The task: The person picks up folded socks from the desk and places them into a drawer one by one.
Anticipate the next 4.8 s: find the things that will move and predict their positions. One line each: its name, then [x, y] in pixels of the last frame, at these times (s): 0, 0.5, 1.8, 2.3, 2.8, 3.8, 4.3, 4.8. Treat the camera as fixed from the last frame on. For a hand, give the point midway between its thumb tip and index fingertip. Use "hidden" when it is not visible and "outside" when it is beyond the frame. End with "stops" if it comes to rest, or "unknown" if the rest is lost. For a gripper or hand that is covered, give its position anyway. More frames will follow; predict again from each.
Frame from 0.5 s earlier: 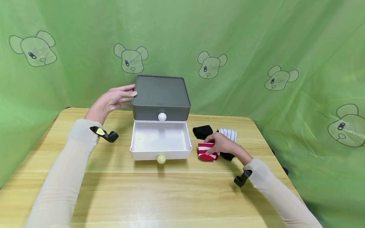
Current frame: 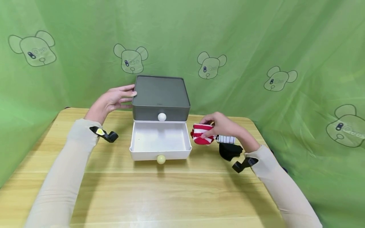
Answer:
red and white striped folded socks: [202, 134] [169, 127] [146, 142] stops
right hand: [208, 132] [177, 124] [152, 136] [151, 135] [153, 133] [185, 124] [222, 126] [235, 142]

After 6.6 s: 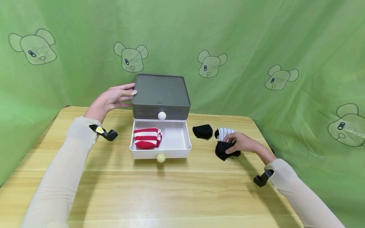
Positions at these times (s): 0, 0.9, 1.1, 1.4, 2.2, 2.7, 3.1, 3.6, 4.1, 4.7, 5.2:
black folded socks: [226, 150] [204, 124] [190, 128] [181, 134] [171, 138] [172, 137] [172, 138] [172, 137] [174, 134] stops
right hand: [233, 147] [212, 123] [199, 127] [190, 131] [180, 136] [180, 132] [179, 132] [180, 131] [174, 134] [169, 172] [165, 164]

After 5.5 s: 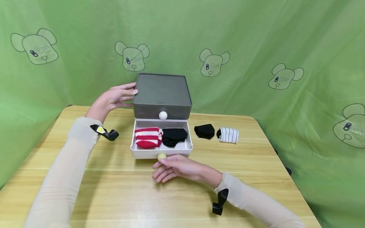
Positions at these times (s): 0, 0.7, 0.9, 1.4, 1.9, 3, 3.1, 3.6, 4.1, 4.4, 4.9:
white drawer with yellow knob: [162, 144] [161, 140] [160, 138] [161, 134] [162, 128] stops
right hand: [167, 164] [165, 157] [165, 152] [166, 146] [165, 136] [169, 135] [171, 136] [171, 140] [168, 140] [168, 141] [168, 148]

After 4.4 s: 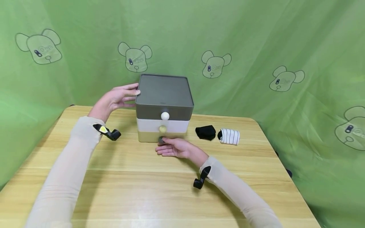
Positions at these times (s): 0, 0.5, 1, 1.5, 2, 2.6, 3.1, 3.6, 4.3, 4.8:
yellow drawer with gray knob: [162, 137] [162, 142] [161, 148] [160, 153] stops
right hand: [170, 141] [169, 149] [169, 159] [169, 170] [171, 171] [182, 167] [210, 119] [214, 121] [213, 128] [213, 133]

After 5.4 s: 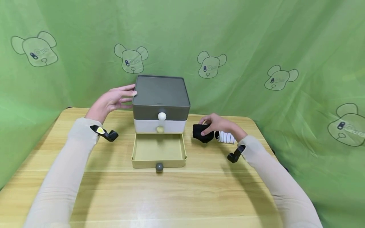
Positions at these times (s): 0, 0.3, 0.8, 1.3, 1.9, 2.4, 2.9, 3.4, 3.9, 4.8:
black folded socks: [202, 133] [196, 132] [167, 137] [150, 146] [147, 150] stops
right hand: [208, 130] [202, 130] [174, 135] [157, 144] [155, 146] [155, 144] [153, 144] [155, 141] [199, 124] [231, 131]

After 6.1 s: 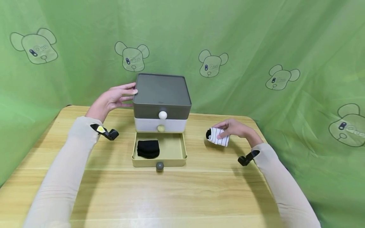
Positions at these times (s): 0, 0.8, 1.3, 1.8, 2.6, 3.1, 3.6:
white folded socks with thin black stripes: [218, 136] [191, 134] [179, 136] [173, 141] [172, 146] stops
right hand: [223, 133] [197, 130] [186, 133] [180, 137] [178, 142] stops

